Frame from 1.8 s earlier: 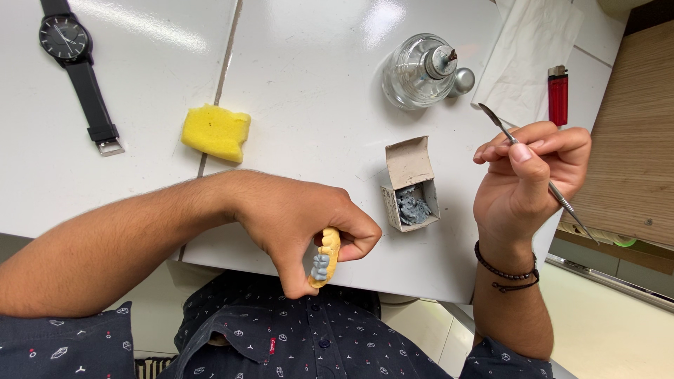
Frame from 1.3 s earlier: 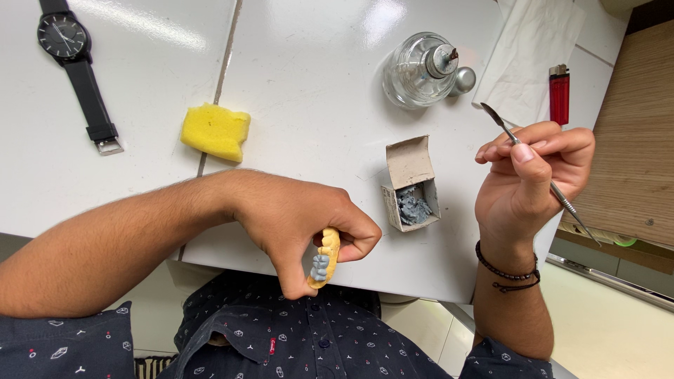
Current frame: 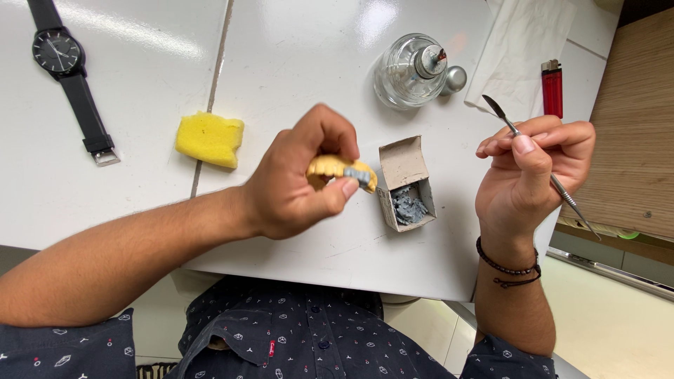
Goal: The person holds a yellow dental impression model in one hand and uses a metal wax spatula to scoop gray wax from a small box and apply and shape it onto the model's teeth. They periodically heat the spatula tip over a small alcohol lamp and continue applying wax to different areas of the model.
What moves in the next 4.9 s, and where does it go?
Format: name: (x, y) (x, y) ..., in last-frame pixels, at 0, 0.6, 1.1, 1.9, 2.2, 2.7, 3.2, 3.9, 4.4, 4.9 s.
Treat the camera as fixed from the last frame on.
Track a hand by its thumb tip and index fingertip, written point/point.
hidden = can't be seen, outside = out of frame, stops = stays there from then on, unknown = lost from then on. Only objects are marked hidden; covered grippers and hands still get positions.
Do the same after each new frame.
yellow dental model with gray wax: (343, 172) (351, 225) (353, 224) (362, 131) (375, 183) (373, 205) (372, 201) (362, 165) (359, 162) (359, 158)
metal wax spatula: (541, 166) (543, 167) (542, 167) (545, 165) (541, 167) (540, 169) (538, 168) (492, 143) (485, 138) (483, 135)
left hand: (348, 183)/(347, 154) (349, 238)/(344, 230) (349, 229)/(346, 227) (349, 147)/(375, 94) (381, 215)/(372, 140) (378, 243)/(370, 178) (378, 240)/(364, 170) (370, 202)/(360, 130) (368, 197)/(355, 125) (367, 195)/(356, 118)
right hand: (529, 137)/(541, 145) (528, 138)/(540, 146) (528, 138)/(542, 144) (531, 135)/(544, 144) (527, 137)/(540, 145) (527, 138)/(540, 146) (523, 138)/(536, 146) (483, 131)/(486, 117) (471, 127)/(478, 113) (466, 126)/(476, 111)

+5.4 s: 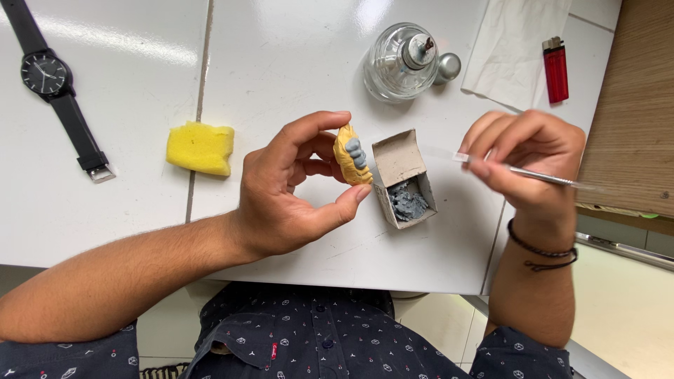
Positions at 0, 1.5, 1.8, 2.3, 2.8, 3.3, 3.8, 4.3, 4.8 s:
yellow dental model with gray wax: (352, 156) (362, 177) stops
metal wax spatula: (511, 168) (474, 217) (471, 222) (469, 224) (472, 224) (471, 225) (470, 224) (478, 227) (508, 169)
left hand: (362, 192)/(344, 121) (372, 201)/(348, 151) (371, 202)/(348, 152) (371, 201)/(346, 152) (370, 203)/(347, 152) (372, 203)/(349, 152) (371, 204)/(348, 153) (371, 203)/(348, 151) (365, 210)/(357, 144)
right hand: (470, 160)/(494, 159) (426, 192)/(447, 201) (421, 196)/(440, 205) (418, 199)/(437, 206) (421, 198)/(439, 204) (420, 198)/(439, 206) (419, 196)/(438, 205) (427, 198)/(446, 206) (486, 145)/(497, 155)

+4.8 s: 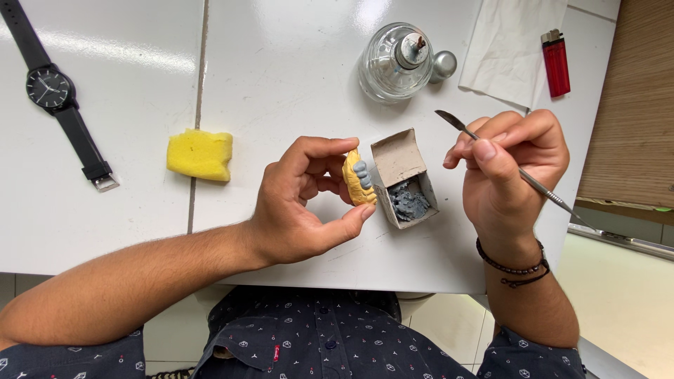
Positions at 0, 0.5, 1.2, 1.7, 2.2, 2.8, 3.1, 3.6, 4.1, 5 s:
yellow dental model with gray wax: (358, 178) (361, 185) (360, 190) (358, 192) (355, 193) (352, 198) (348, 203) (341, 194) stops
metal wax spatula: (510, 165) (471, 229) (494, 203) (497, 191) (497, 190) (495, 190) (494, 190) (493, 190) (488, 190) hidden
left hand: (365, 211)/(355, 145) (352, 210)/(384, 150) (342, 208)/(389, 161) (332, 209)/(389, 171) (329, 200)/(387, 178) (329, 199)/(387, 189) (329, 188)/(385, 195) (324, 181)/(371, 194) (324, 180)/(369, 193) (324, 194)/(371, 193)
right hand: (486, 142)/(498, 152) (424, 206)/(447, 206) (454, 181)/(478, 184) (461, 165)/(483, 172) (460, 163)/(481, 171) (457, 164)/(477, 169) (455, 163)/(476, 169) (453, 162)/(473, 167) (448, 162)/(468, 167) unknown

